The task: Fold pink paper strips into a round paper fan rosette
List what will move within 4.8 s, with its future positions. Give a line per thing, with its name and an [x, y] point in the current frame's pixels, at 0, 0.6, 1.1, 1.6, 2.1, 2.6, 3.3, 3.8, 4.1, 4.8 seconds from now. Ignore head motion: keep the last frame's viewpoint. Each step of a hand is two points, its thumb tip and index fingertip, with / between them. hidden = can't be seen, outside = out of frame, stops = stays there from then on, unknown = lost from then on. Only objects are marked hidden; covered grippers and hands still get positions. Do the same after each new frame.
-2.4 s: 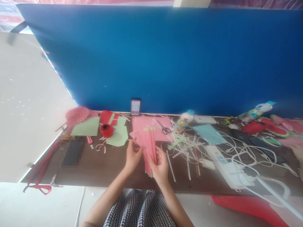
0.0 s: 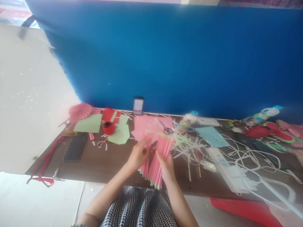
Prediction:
pleated pink paper with green edges: [159, 159] [164, 157] [175, 157] [154, 159] [150, 156] [148, 155] [147, 154] [146, 155] [144, 153] [146, 149]
narrow folded pink paper strip: [145, 158] [134, 147] [124, 139] [142, 157] [142, 155] hidden hidden hidden hidden hidden
left hand: [148, 149]/[152, 139] [133, 139]/[128, 127] [124, 134]/[114, 126] [143, 143]/[144, 140] [145, 144]/[149, 136] [143, 146]/[148, 135] [143, 146]/[147, 136] [142, 146]/[148, 138] [140, 145]/[149, 143] [138, 144]/[144, 134]
right hand: [157, 151]/[155, 147] [175, 145]/[166, 145] [183, 148]/[181, 147] [154, 143]/[153, 143] [149, 140]/[149, 137] [149, 140]/[149, 136] [148, 139]/[147, 139] [146, 141]/[146, 142] [147, 145]/[145, 143] [147, 150]/[145, 148]

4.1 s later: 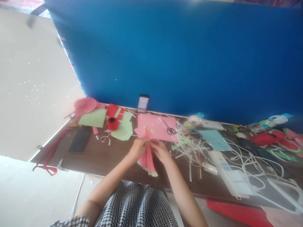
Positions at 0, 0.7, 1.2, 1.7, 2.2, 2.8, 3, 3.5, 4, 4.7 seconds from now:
pleated pink paper with green edges: [148, 151] [149, 147] [148, 144] [147, 144] [146, 143] [144, 141] [144, 141] [143, 140] stops
left hand: [144, 143]/[153, 141] [142, 142]/[149, 133] [141, 140]/[143, 129] [142, 140]/[148, 130] [142, 140]/[148, 132] [140, 137]/[143, 129] [140, 138]/[142, 129] [140, 138]/[142, 129] [140, 137]/[142, 129] [143, 138]/[142, 132]
right hand: [151, 143]/[150, 141] [151, 148]/[149, 146] [152, 147]/[150, 145] [149, 147]/[146, 144] [147, 147]/[145, 145] [150, 151]/[148, 147] [149, 153]/[147, 148] [148, 153]/[147, 153] [147, 152]/[147, 153] [148, 153]/[149, 155]

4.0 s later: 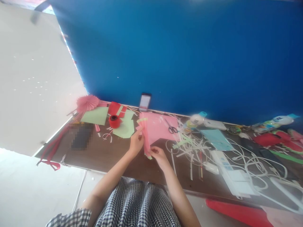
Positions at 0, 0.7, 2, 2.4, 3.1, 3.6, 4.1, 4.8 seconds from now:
pleated pink paper with green edges: [145, 137] [146, 137] [171, 131] [147, 133] [147, 132] [146, 133] [146, 136] [147, 137]
left hand: [142, 135]/[144, 127] [145, 135]/[144, 130] [141, 134]/[141, 128] [144, 134]/[145, 131] [145, 133]/[146, 131] [146, 134]/[147, 130] [147, 136]/[149, 132] [147, 137]/[149, 133]
right hand: [149, 150]/[148, 151] [149, 151]/[150, 153] [161, 143]/[158, 144] [152, 146]/[150, 145] [151, 145]/[150, 146] [151, 145]/[149, 146] [152, 147]/[149, 146] [150, 149]/[146, 147]

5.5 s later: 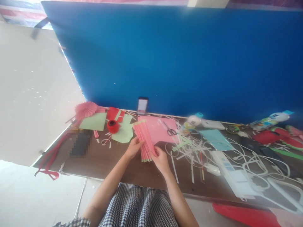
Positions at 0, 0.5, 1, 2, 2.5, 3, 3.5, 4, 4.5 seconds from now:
pleated pink paper with green edges: [144, 140] [144, 140] [145, 141] [149, 151] [150, 151] [150, 152] [147, 153] stops
left hand: [145, 140]/[147, 137] [145, 140]/[146, 137] [146, 142]/[148, 138] [143, 149]/[153, 145] stops
right hand: [150, 151]/[150, 147] [150, 151]/[151, 147] [148, 152]/[149, 149] [161, 145]/[159, 146] [162, 147]/[162, 147] [161, 144]/[164, 144] [161, 146]/[162, 148] [154, 156]/[153, 144] [153, 153]/[151, 152]

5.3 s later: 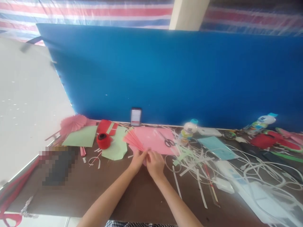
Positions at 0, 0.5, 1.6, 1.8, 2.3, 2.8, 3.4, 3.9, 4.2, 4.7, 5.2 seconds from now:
pleated pink paper with green edges: [137, 144] [147, 153] [152, 154] [151, 155] [147, 159] [148, 153] [148, 152] [144, 153] [143, 154] [143, 152] [142, 151]
left hand: [147, 150]/[146, 149] [150, 158]/[150, 159] [149, 163]/[150, 165] [150, 163]/[152, 163] [147, 162]/[150, 159] [146, 157]/[148, 153] [146, 155]/[146, 155] [146, 153]/[143, 147] [141, 149]/[140, 152] [140, 147]/[141, 149] [138, 146]/[137, 145]
right hand: [148, 155]/[145, 154] [151, 152]/[149, 150] [154, 149]/[156, 151] [153, 150]/[155, 151] [155, 155]/[151, 151] [158, 153]/[154, 152] [157, 154]/[154, 153] [153, 155]/[149, 154] [150, 155]/[146, 153] [150, 154]/[146, 149] [150, 156]/[144, 150]

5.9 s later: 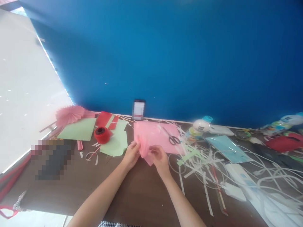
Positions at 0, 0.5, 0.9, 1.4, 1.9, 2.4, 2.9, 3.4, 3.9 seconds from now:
pleated pink paper with green edges: [143, 148] [144, 151] [144, 152] [148, 151] [150, 153] [150, 152] stops
left hand: [140, 142]/[145, 140] [144, 146]/[146, 142] [145, 148]/[147, 145] [147, 151]/[152, 151] [151, 157]/[153, 154] [148, 155]/[151, 153] [146, 152]/[145, 146] [144, 149]/[144, 146] [143, 148]/[144, 147]
right hand: [149, 153]/[150, 147] [144, 160]/[147, 146] [144, 157]/[144, 153] [148, 153]/[150, 153] [151, 155]/[155, 143] [153, 154]/[152, 148] [160, 148]/[159, 146] stops

